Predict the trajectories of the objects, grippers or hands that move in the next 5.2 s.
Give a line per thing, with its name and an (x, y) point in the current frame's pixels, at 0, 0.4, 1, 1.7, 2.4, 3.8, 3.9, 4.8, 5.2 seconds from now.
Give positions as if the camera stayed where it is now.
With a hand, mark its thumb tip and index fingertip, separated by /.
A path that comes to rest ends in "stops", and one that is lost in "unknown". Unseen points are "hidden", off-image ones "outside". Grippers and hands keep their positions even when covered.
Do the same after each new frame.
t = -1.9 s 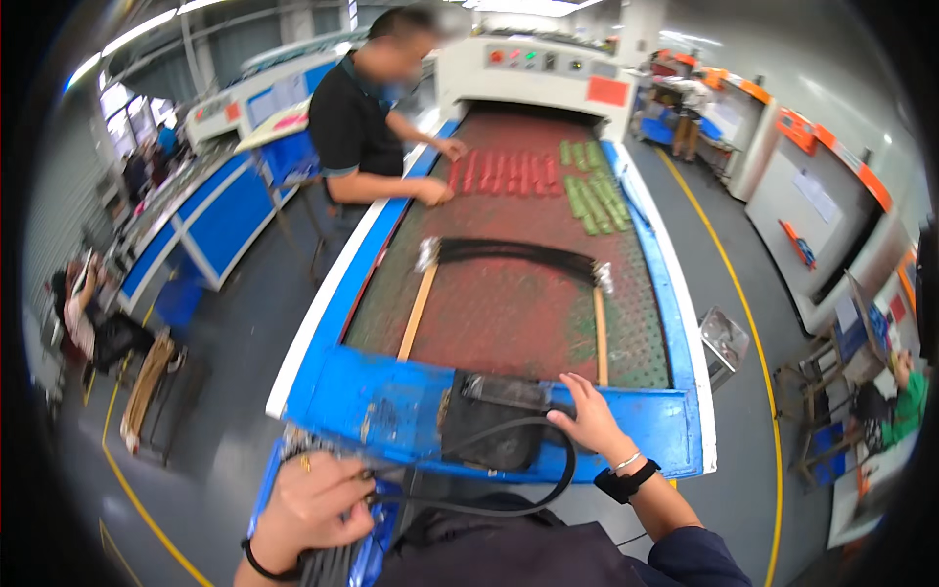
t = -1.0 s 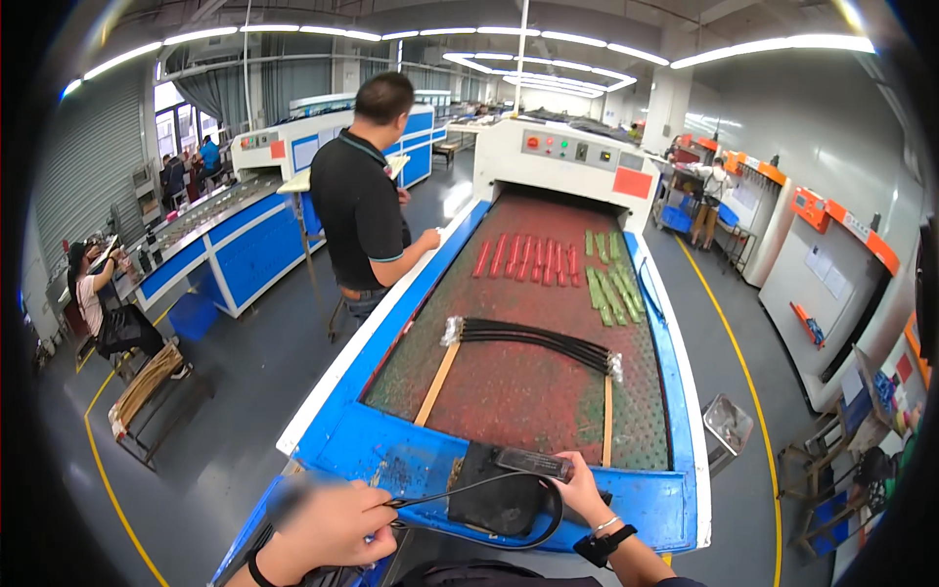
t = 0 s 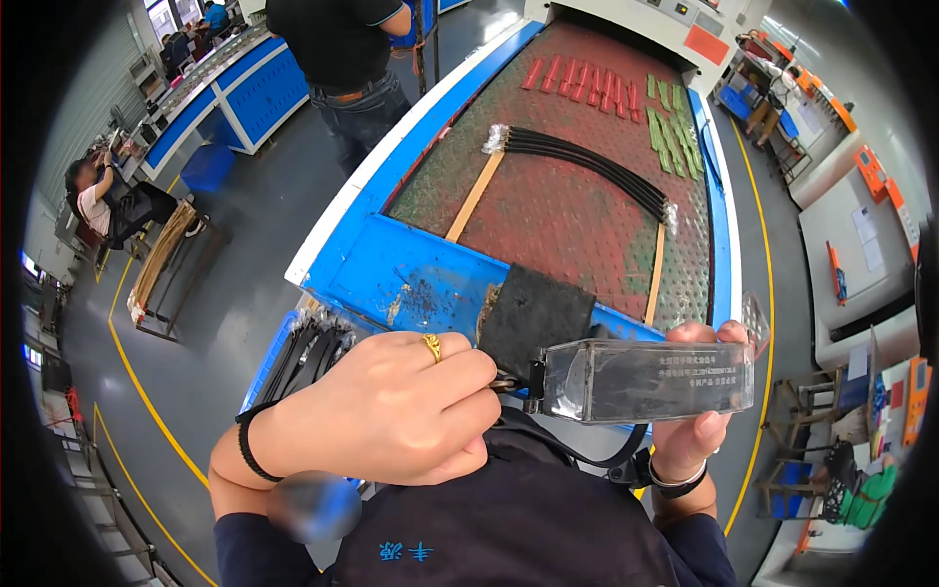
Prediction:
black leather strap with metal clasps: (634, 440) (631, 443) (630, 446) (606, 460) (660, 382) (677, 295) (689, 302) (691, 324) (658, 352)
clear plastic edge-paint applicator: (646, 382) (641, 383) (647, 384) (655, 392) (758, 346) (569, 306) stops
left hand: (448, 420)/(469, 411) (448, 424)/(470, 418) (445, 418)/(466, 409) (474, 438)/(474, 425) (454, 431)/(460, 419) (475, 397)/(498, 373) (492, 401)/(513, 379) (493, 417)/(515, 403) (505, 421)/(509, 413)
right hand: (711, 424)/(720, 318) (706, 426)/(720, 319) (703, 440)/(729, 332) (728, 433)/(729, 311) (797, 389)/(802, 320) (696, 403)/(682, 360) (613, 479)/(615, 405) (563, 487)/(561, 402) (662, 480)/(616, 390)

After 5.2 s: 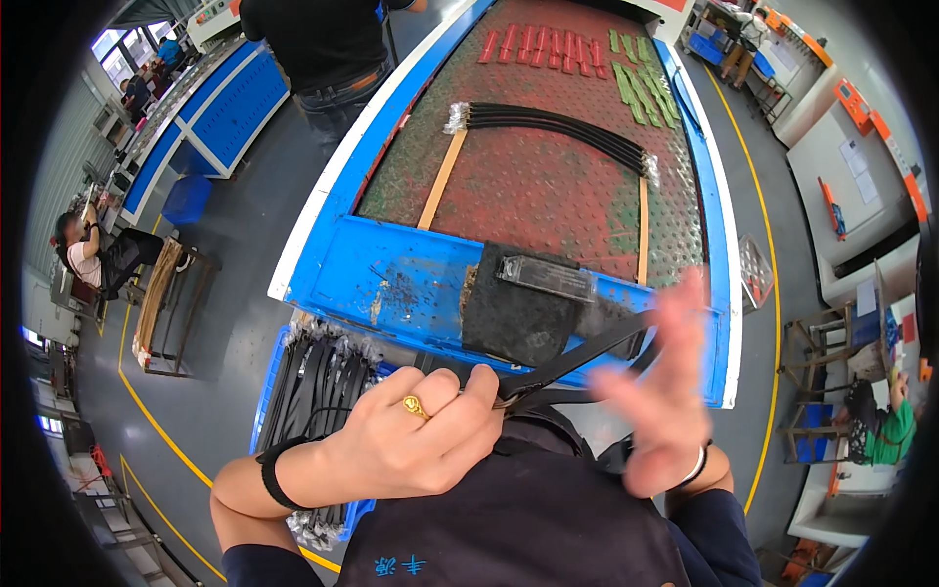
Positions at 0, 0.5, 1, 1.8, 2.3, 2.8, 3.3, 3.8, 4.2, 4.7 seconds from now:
black leather strap with metal clasps: (640, 321) (642, 390) (608, 509) (642, 405) (626, 407) (617, 408) (621, 399) (650, 397) (621, 165) (496, 136)
left hand: (478, 415)/(479, 407) (414, 422)/(438, 417) (434, 442)/(458, 438) (420, 445)/(442, 443) (442, 446)/(466, 444) (447, 444)/(468, 446) (448, 443)/(473, 443) (431, 441)/(433, 440) (367, 355)/(377, 344) (317, 349)/(318, 345)
right hand: (647, 477)/(585, 375) (613, 346)/(617, 330) (569, 470)/(542, 419) (606, 353)/(614, 332) (618, 492)/(560, 418) (611, 492)/(553, 417) (615, 473)/(557, 404) (602, 347)/(619, 328) (596, 354)/(609, 337) (568, 306)/(581, 265)

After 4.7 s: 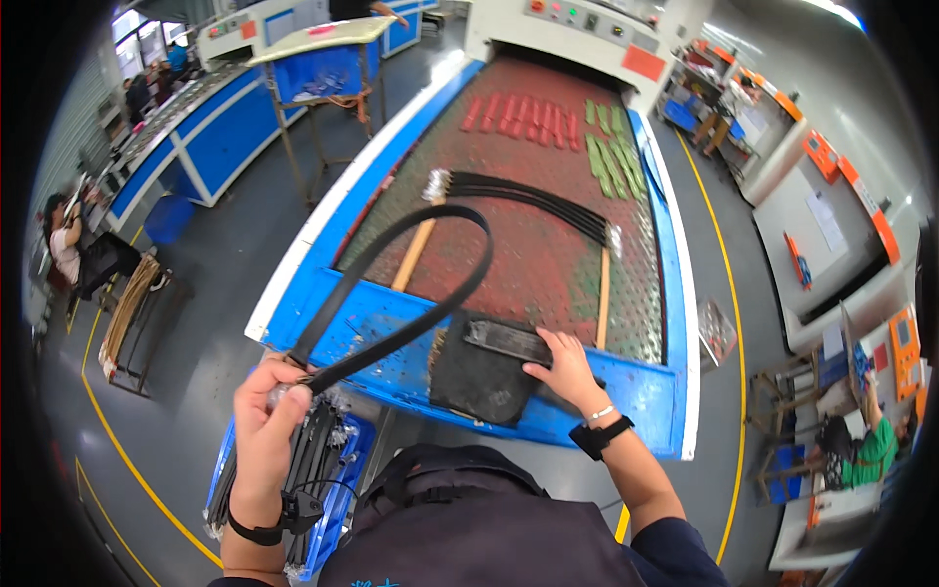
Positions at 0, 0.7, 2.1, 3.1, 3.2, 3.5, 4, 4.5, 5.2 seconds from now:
black leather strap with metal clasps: (472, 217) (490, 210) (568, 324) (578, 322) (576, 316) (576, 313) (386, 202) (427, 169) (572, 166)
clear plastic edge-paint applicator: (508, 342) (632, 352) (505, 444) (520, 426) (525, 425) (662, 389) (528, 343) (509, 345) (509, 345)
left hand: (305, 390)/(305, 387) (326, 396)/(325, 378) (421, 449)/(430, 433) (415, 457)/(430, 441) (413, 455)/(429, 439) (410, 446)/(411, 433) (288, 376)/(299, 380) (341, 399)/(333, 403) (461, 451)/(456, 447)
right hand: (528, 368)/(542, 331) (699, 357)/(686, 301) (640, 447)/(662, 342) (648, 422)/(646, 325) (650, 423)/(652, 326) (748, 412)/(741, 333) (547, 354)/(572, 326) (557, 388)/(573, 364) (504, 509)/(485, 456)

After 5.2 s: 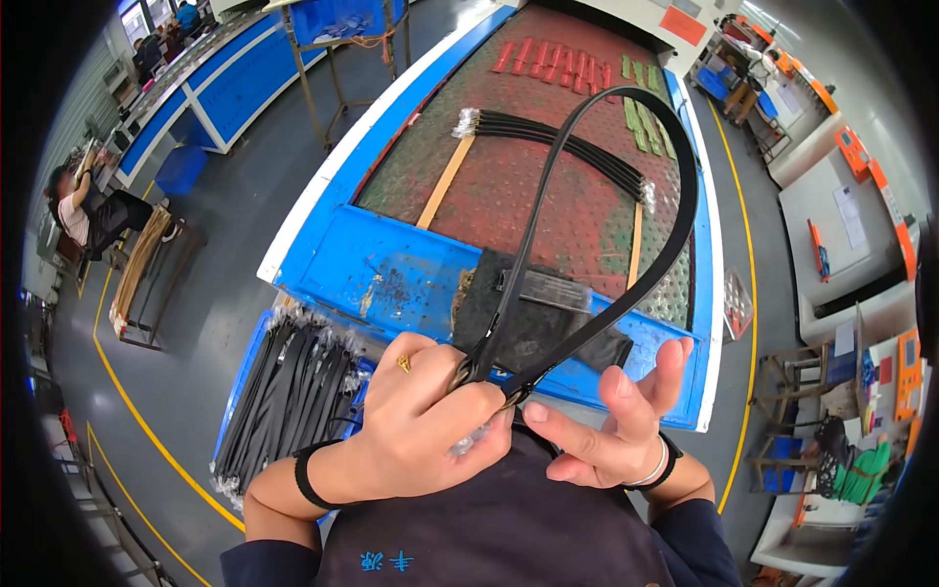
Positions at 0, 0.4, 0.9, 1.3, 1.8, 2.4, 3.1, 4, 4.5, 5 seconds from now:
black leather strap with metal clasps: (646, 97) (661, 86) (655, 121) (605, 201) (635, 273) (629, 221) (657, 261) (643, 255) (660, 233) (692, 247)
left hand: (497, 408)/(496, 404) (497, 410)/(495, 408) (482, 401)/(480, 399) (439, 383)/(420, 374) (459, 424)/(445, 414) (436, 430)/(432, 417) (467, 435)/(466, 427) (464, 437)/(471, 428) (443, 438)/(440, 435) (445, 454)/(447, 448)
right hand: (541, 476)/(526, 415) (543, 489)/(528, 430) (663, 441)/(637, 376) (592, 362)/(595, 348) (564, 481)/(547, 425) (633, 386)/(626, 356) (617, 460)/(573, 400) (603, 469)/(544, 402) (710, 381)/(698, 328) (584, 364)/(602, 343)

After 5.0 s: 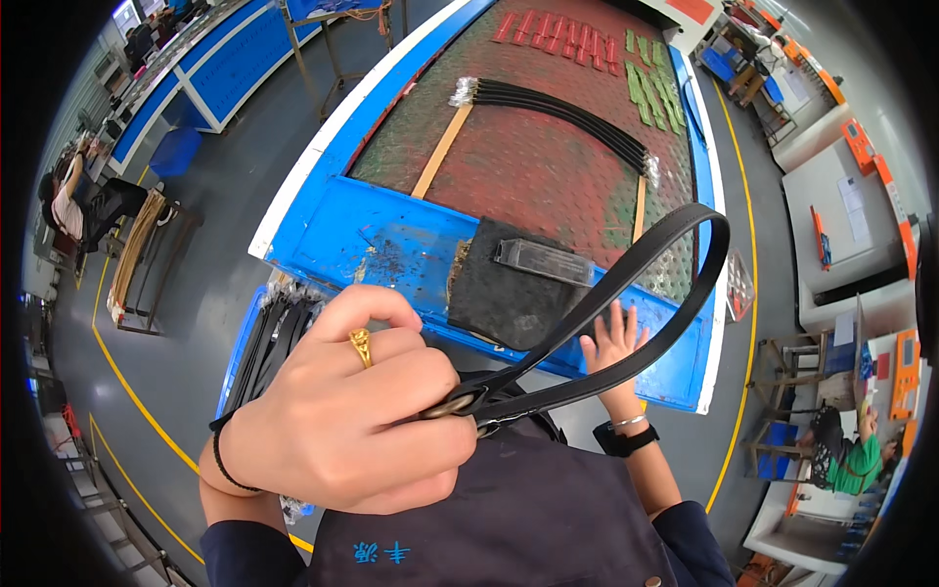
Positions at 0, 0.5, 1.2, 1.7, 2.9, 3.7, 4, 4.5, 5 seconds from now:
black leather strap with metal clasps: (713, 217) (723, 220) (667, 251) (536, 293) (685, 302) (581, 309) (576, 318) (633, 358) (617, 413)
clear plastic edge-paint applicator: (544, 263) (544, 263) (544, 263) (544, 263) (544, 263) (550, 262) (579, 261) (757, 297) (674, 360)
left hand: (435, 443)/(437, 437) (434, 442)/(437, 440) (441, 296)/(445, 335) (427, 301)/(439, 359) (446, 351)/(450, 333) (314, 359)/(324, 341) (322, 363)/(330, 351) (390, 372)/(403, 367) (402, 395)/(424, 390)
right hand: (585, 341)/(603, 318) (581, 340)/(599, 320) (552, 349)/(561, 314) (530, 336)/(524, 306) (548, 337)/(551, 328) (563, 291)/(581, 255) (594, 273)/(601, 255) (765, 328)/(753, 242) (734, 376)/(730, 257)

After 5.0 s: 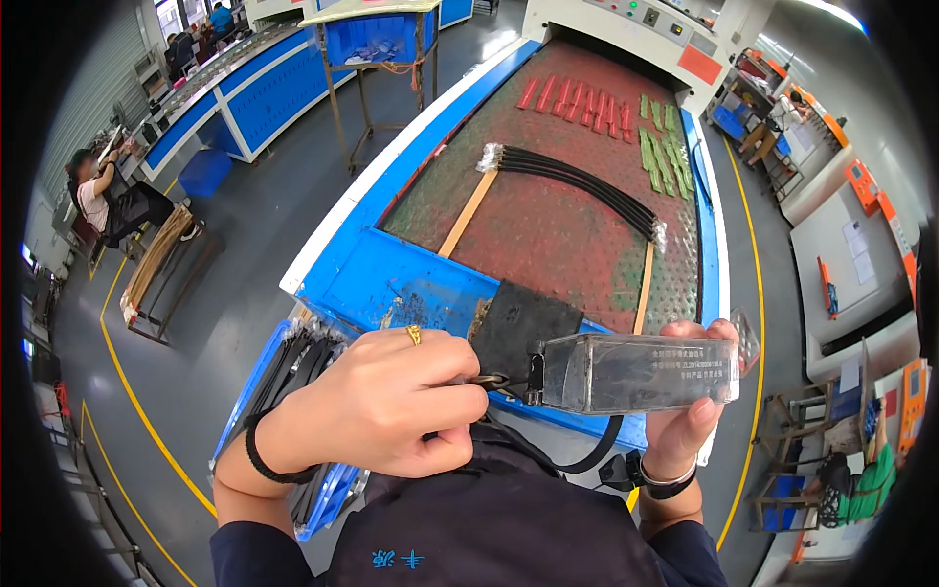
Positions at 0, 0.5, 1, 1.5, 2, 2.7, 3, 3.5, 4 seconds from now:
black leather strap with metal clasps: (610, 434) (610, 437) (610, 444) (589, 460) (591, 449) (631, 276) (514, 95) (659, 243) (683, 283)
clear plastic edge-paint applicator: (637, 371) (630, 379) (632, 386) (638, 389) (638, 382) (605, 308) (559, 317) stops
left hand: (438, 415)/(458, 410) (449, 421)/(467, 415) (439, 421)/(459, 413) (453, 439)/(464, 428) (456, 445)/(457, 433) (344, 363)/(340, 348) (321, 344)/(330, 344) (450, 391)/(451, 374) (511, 411)/(512, 424)
right hand: (707, 405)/(711, 312) (697, 412)/(706, 318) (697, 426)/(713, 331) (714, 413)/(712, 319) (719, 396)/(707, 313) (629, 327)/(650, 302) (563, 331)/(584, 307) (592, 381)/(596, 369) (566, 515)/(559, 433)

